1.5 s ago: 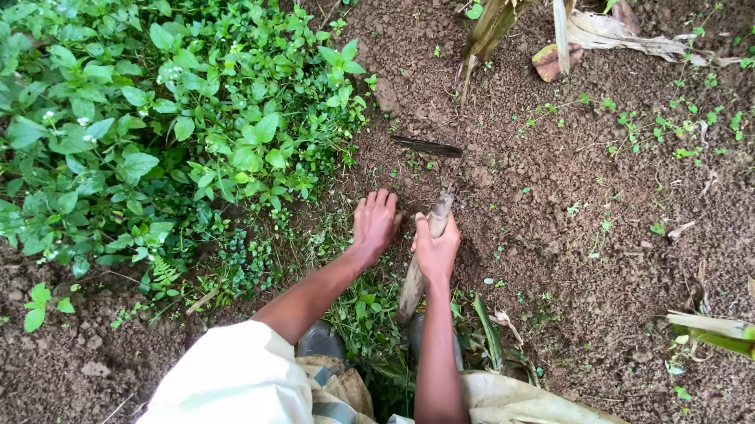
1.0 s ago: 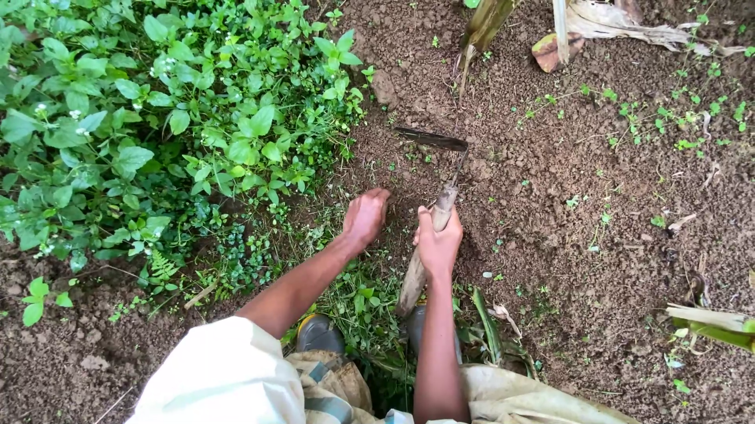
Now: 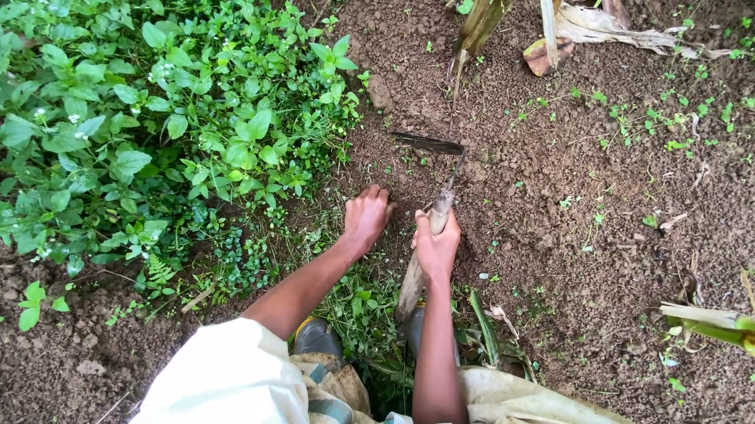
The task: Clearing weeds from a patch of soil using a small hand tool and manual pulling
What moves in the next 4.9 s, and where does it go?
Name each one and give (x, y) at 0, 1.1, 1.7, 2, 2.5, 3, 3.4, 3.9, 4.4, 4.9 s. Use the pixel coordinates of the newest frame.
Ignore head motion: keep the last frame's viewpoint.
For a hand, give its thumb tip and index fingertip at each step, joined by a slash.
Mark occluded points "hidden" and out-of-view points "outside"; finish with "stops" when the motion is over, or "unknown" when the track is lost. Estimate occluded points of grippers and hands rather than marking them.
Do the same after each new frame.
small hand hoe with wooden handle: (440, 210) (431, 213) (385, 238) (386, 232) (388, 232) (385, 246) (384, 239) (395, 224) (368, 216) (308, 218)
leafy green weed clump: (252, 140) (252, 140) (252, 140) (252, 140) (252, 140) (252, 140) (252, 140) (252, 140) (216, 162) hidden
left hand: (394, 207)/(385, 200) (338, 253)/(341, 242) (336, 212)/(340, 197) (328, 213)/(330, 210) (319, 228)/(316, 231) (337, 223)/(339, 212) (334, 224)/(333, 223) (309, 224)/(309, 229) (260, 195)/(258, 190) (260, 205)/(266, 212)
right hand: (421, 214)/(422, 219) (413, 219)/(417, 225) (373, 262)/(386, 245) (372, 258)/(386, 251) (375, 258)/(392, 259) (382, 272)/(387, 262) (379, 263)/(386, 258) (383, 246)/(390, 239) (352, 227)/(358, 227) (293, 217)/(297, 224)

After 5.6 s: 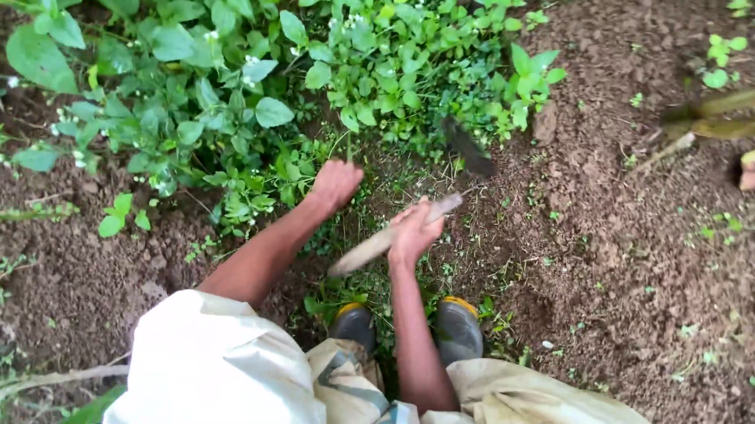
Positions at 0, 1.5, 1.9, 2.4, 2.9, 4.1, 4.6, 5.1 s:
small hand hoe with wooden handle: (434, 211) (392, 197) (373, 200) (379, 208) (400, 212) (381, 222) (281, 172) (335, 199)
left hand: (346, 180)/(346, 187) (323, 170)/(314, 135) (339, 205)/(343, 210) (341, 216)/(346, 215) (335, 235)/(338, 229) (302, 229)/(278, 211) (313, 255)/(313, 246) (317, 254)/(320, 249)
right hand: (424, 201)/(421, 202) (374, 194)/(374, 198) (363, 205)/(361, 213) (367, 215)/(366, 223) (386, 223)/(385, 228) (365, 228)/(368, 235) (297, 188)/(307, 190) (338, 220)/(357, 209)

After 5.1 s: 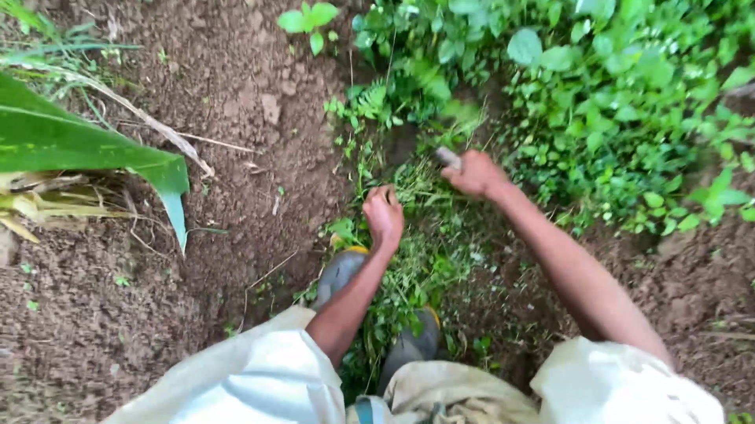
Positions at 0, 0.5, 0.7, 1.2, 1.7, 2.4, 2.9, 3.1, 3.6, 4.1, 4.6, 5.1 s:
small hand hoe with wooden handle: (452, 161) (456, 168) (465, 149) (475, 151) (486, 148) (474, 166) (516, 198) (527, 176) (515, 178) (520, 177) (493, 179) (466, 184)
left hand: (390, 193)/(394, 191) (393, 201)/(392, 194) (397, 203)/(387, 183) (422, 215)/(424, 212) (429, 202)/(428, 195) (422, 211)/(430, 197) (445, 227)/(455, 216) (458, 232)/(466, 193) (388, 170)/(392, 169) (406, 186)/(416, 185) (373, 173)/(378, 157) (361, 170)/(361, 170)
right hand: (443, 180)/(458, 184) (450, 191)/(463, 180) (451, 164)/(467, 175) (458, 169)/(469, 173) (466, 154)/(468, 163) (459, 178)/(468, 183) (504, 210)/(518, 218) (511, 185)/(517, 198) (499, 190)/(505, 200) (502, 188)/(506, 199) (478, 190)/(483, 202) (451, 194)/(454, 206)

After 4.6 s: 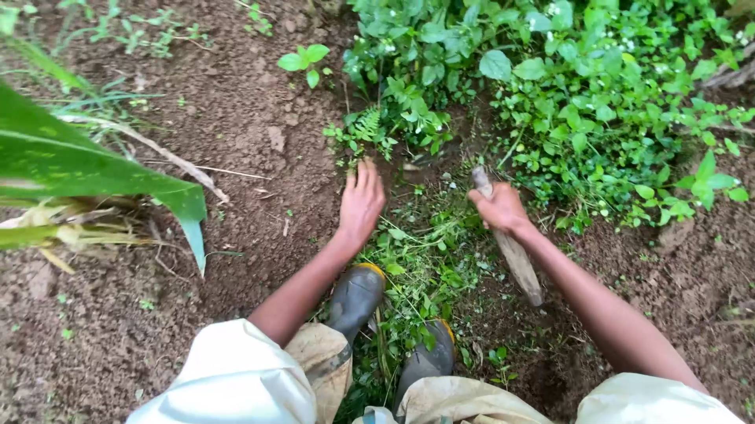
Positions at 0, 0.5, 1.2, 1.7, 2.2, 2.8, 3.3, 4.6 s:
small hand hoe with wooden handle: (484, 185) (457, 191) (462, 190) (514, 194) (754, 225) outside (723, 233) (579, 256)
weed with pointed leaves: (705, 181) (705, 181) (705, 181) (705, 181) (719, 172) (738, 158) outside hidden
left hand: (370, 187)/(373, 172) (359, 186)/(359, 186) (377, 204)/(378, 208) (440, 232)/(442, 237) (545, 221)/(539, 229) (649, 217)/(657, 207) (550, 189)/(548, 193) (536, 186)/(531, 185)
right hand: (471, 197)/(476, 208) (444, 201)/(448, 213) (448, 200)/(451, 214) (498, 198)/(497, 209) (717, 229)/(717, 231) outside (708, 219)/(700, 217) (569, 247)/(564, 247)

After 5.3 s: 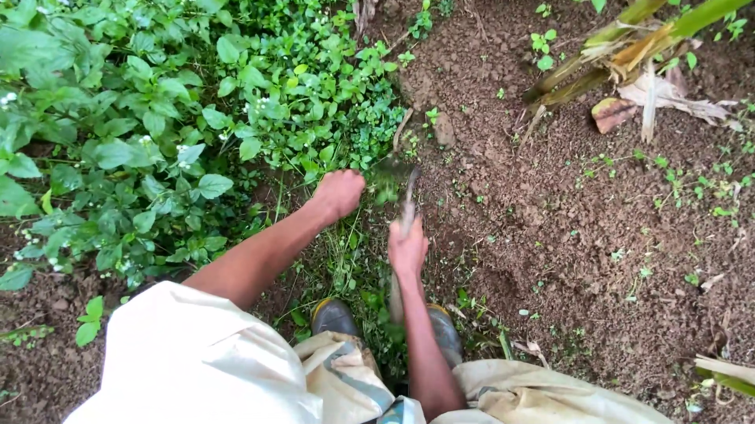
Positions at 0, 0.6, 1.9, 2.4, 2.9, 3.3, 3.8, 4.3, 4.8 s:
small hand hoe with wooden handle: (407, 218) (407, 215) (403, 221) (422, 219) (440, 221) (442, 221) (489, 214) stops
left hand: (349, 196)/(350, 196) (340, 200)/(342, 198) (375, 192)/(371, 193) (366, 192)/(361, 193) (362, 224)/(369, 188) (389, 200)/(387, 198) (405, 153)/(411, 150) (372, 222)/(372, 222) (400, 205)/(389, 191)
right hand: (396, 224)/(399, 221) (395, 219)/(405, 205) (394, 234)/(396, 234) (412, 230)/(415, 231) (430, 232)/(431, 233) (436, 237)/(440, 229) (473, 217)/(473, 221) stops

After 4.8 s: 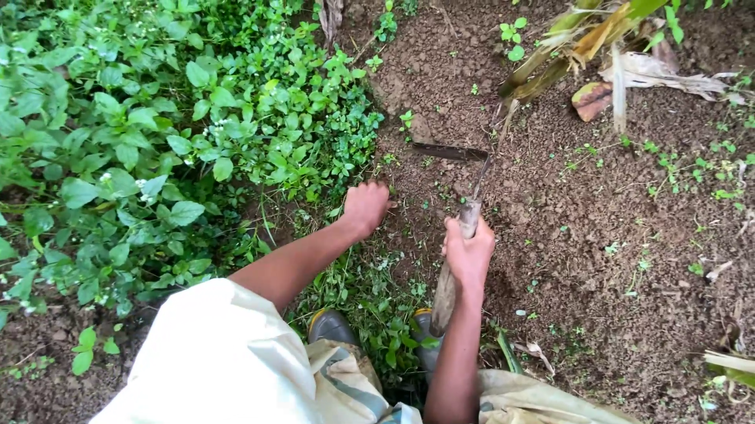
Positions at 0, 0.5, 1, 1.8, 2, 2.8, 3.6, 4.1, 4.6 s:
small hand hoe with wooden handle: (468, 219) (466, 218) (468, 218) (450, 218) (433, 222) (415, 230) (412, 237) (421, 233) (444, 222)
left hand: (388, 212)/(376, 199) (359, 221)/(358, 222) (393, 175)/(386, 163) (351, 237)/(357, 226) (350, 216)/(353, 218) (345, 228)/(343, 222) (355, 219)/(355, 213) (329, 226)/(333, 228) (354, 222)/(358, 213)
right hand: (452, 223)/(452, 228) (450, 222)/(450, 228) (450, 224)/(452, 230) (434, 226)/(435, 230) (418, 233)/(422, 233) (399, 245)/(409, 239) (399, 261)/(411, 241) (411, 252)/(423, 237) (428, 232)/(432, 227)

